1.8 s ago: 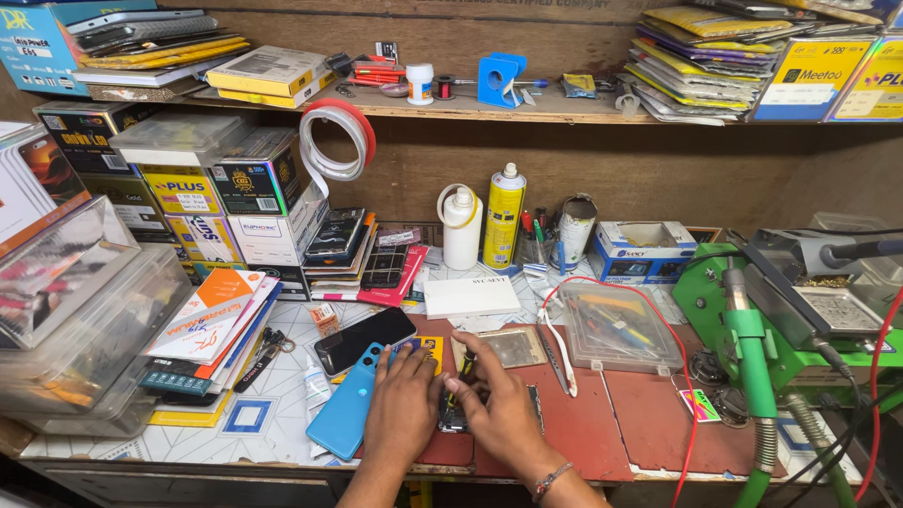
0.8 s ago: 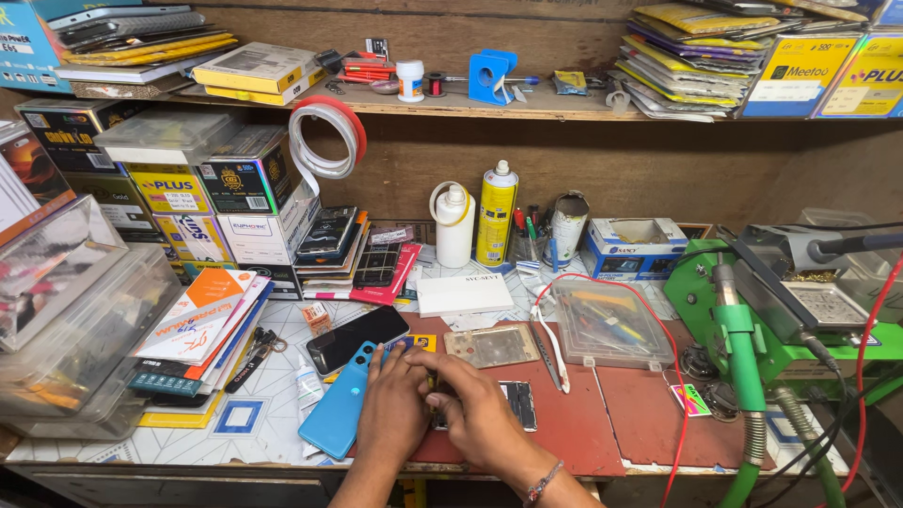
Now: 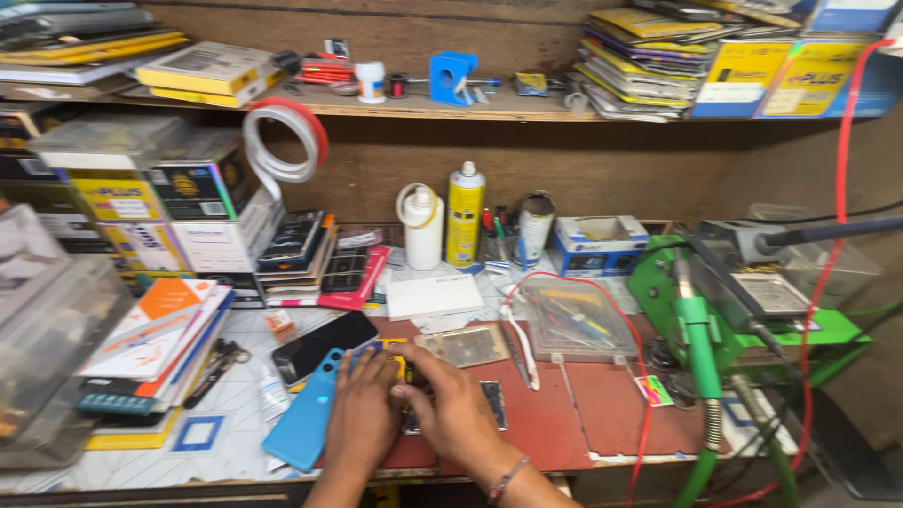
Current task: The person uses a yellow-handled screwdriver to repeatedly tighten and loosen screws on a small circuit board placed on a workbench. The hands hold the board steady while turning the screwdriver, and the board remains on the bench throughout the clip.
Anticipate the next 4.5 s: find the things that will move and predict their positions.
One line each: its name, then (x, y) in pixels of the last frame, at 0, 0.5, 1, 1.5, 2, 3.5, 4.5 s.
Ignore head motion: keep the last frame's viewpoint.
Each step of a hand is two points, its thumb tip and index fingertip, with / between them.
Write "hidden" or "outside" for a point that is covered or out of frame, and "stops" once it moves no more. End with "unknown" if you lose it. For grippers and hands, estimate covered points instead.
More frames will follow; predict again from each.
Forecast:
yellow and black screwdriver: (408, 375) (406, 375) (431, 354) (430, 345) (429, 346) hidden hidden
left hand: (395, 387)/(397, 363) (396, 389)/(398, 363) (402, 378)/(396, 363) (402, 377)/(397, 364) (402, 377)/(396, 364) (406, 390)/(405, 377) (417, 392)/(410, 367)
right hand: (395, 388)/(395, 342) (395, 394)/(395, 345) (423, 358)/(435, 308) (420, 350)/(437, 306) (422, 353)/(436, 310) (409, 398)/(392, 341) (395, 358)/(386, 319)

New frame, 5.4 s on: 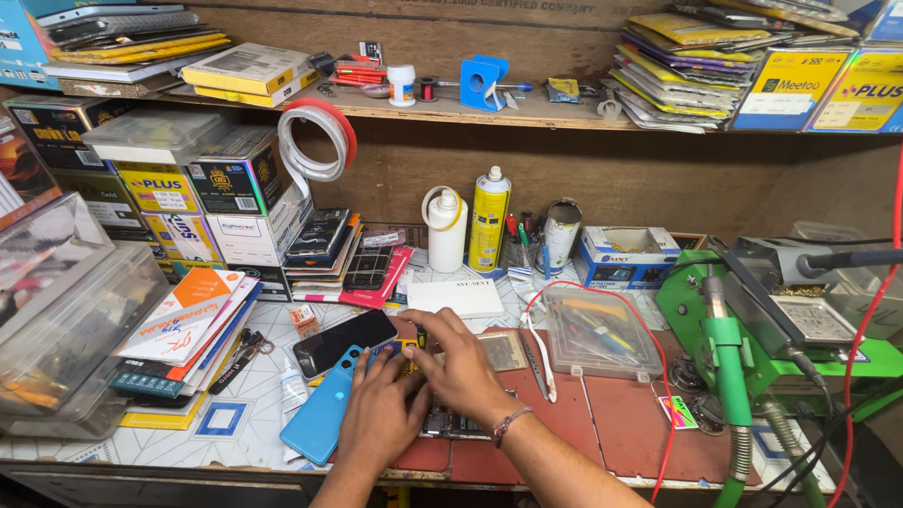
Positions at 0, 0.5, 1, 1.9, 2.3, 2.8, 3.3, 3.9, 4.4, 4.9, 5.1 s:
yellow and black screwdriver: (418, 347) (418, 350) (419, 350) (422, 348) (436, 352) (430, 363) (429, 365) (428, 366) (420, 367) hidden hidden
left hand: (428, 389)/(423, 369) (427, 391)/(423, 368) (429, 392)/(425, 367) (421, 386)/(419, 372) (407, 388)/(423, 367) stops
right hand: (413, 352)/(404, 313) (426, 353)/(404, 305) (418, 353)/(406, 307) (414, 353)/(408, 306) (426, 363)/(424, 317) (418, 371)/(413, 324) (421, 374)/(409, 326) (423, 371)/(411, 324) (417, 374)/(402, 330) (410, 376)/(405, 338) (414, 374)/(398, 328)

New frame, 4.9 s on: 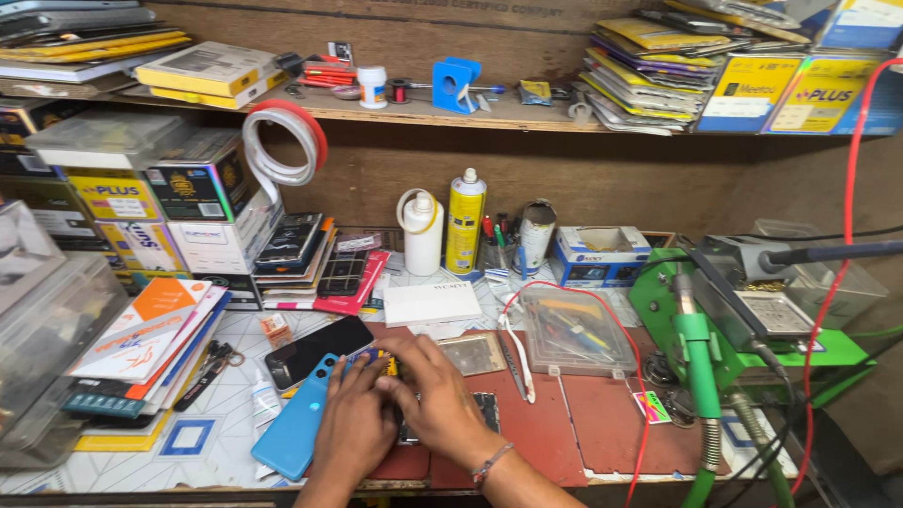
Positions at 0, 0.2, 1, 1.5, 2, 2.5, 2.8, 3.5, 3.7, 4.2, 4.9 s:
yellow and black screwdriver: hidden hidden hidden hidden hidden (408, 364) (409, 366) (431, 359) (429, 360) (419, 358) (403, 355)
right hand: (387, 384)/(382, 346) (392, 382)/(374, 336) (392, 384)/(385, 342) (393, 382)/(387, 327) (393, 383)/(394, 336) (395, 375)/(393, 330) (400, 381)/(399, 325) (425, 364)/(442, 317) (424, 365)/(438, 320) (382, 373)/(371, 335) (391, 364)/(386, 321)

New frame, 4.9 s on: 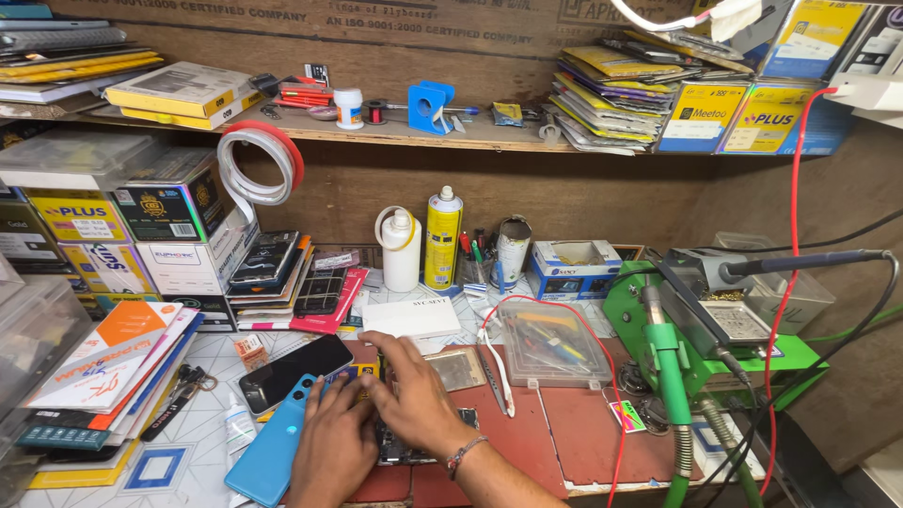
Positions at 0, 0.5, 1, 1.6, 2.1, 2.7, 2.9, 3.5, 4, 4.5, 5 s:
yellow and black screwdriver: (384, 373) (380, 370) (376, 367) (383, 365) (386, 370) (385, 368) (400, 368) (387, 388) (381, 390) (385, 391) (378, 384)
right hand: (372, 382)/(367, 338) (376, 379)/(363, 335) (370, 380)/(362, 341) (386, 385)/(368, 331) (373, 381)/(379, 336) (372, 380)/(379, 327) (389, 372)/(397, 324) (385, 394)/(377, 341) (378, 395)/(367, 349) (380, 401)/(368, 353) (370, 393)/(357, 347)

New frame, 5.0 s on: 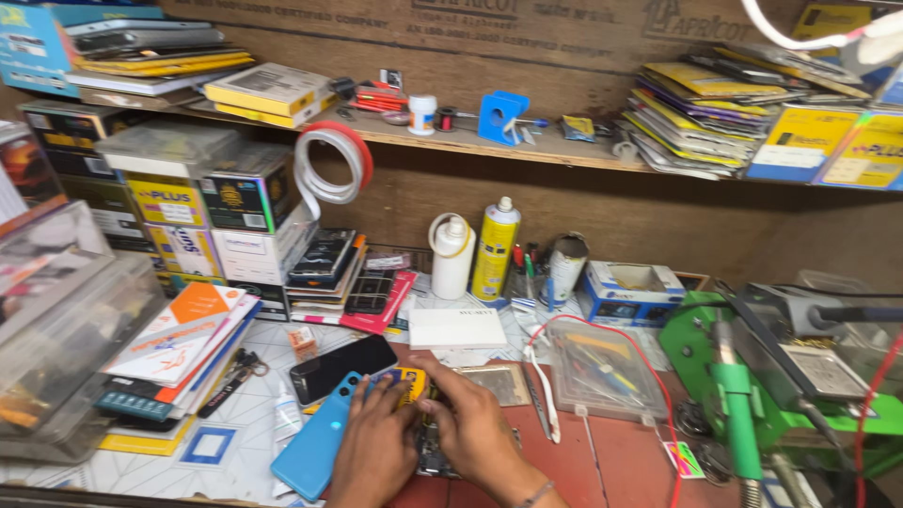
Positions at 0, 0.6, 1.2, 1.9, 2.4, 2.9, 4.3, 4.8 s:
yellow and black screwdriver: (429, 392) (435, 394) (440, 395) (433, 393) (445, 388) (427, 411) (438, 428) (426, 447)
left hand: (409, 426)/(421, 398) (405, 432)/(417, 411) (410, 426)/(421, 403) (411, 422)/(422, 404) (407, 420)/(418, 402) (407, 433)/(412, 417) (414, 435)/(423, 424) (417, 443)/(422, 430)
right hand: (420, 401)/(412, 353) (420, 410)/(419, 362) (428, 409)/(431, 360) (422, 403)/(422, 355) (432, 403)/(457, 353) (416, 427)/(427, 380) (428, 438)/(445, 391) (421, 454)/(430, 412)

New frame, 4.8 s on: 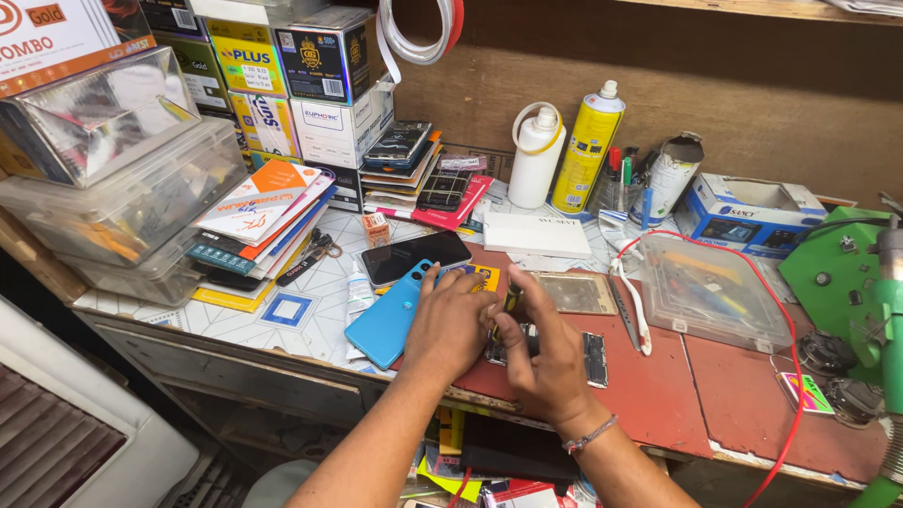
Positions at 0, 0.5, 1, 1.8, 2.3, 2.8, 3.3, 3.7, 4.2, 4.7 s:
yellow and black screwdriver: (506, 306) (511, 307) (513, 303) (518, 301) (515, 297) (512, 301) (512, 298) (514, 298) (514, 305) (528, 294)
right hand: (499, 315)/(515, 267) (501, 319)/(517, 273) (502, 317)/(522, 262) (507, 308)/(536, 252) (505, 317)/(527, 256) (496, 312)/(521, 262) (506, 307)/(524, 260) (514, 304)/(528, 257) (495, 318)/(516, 265) (516, 299)/(552, 255)

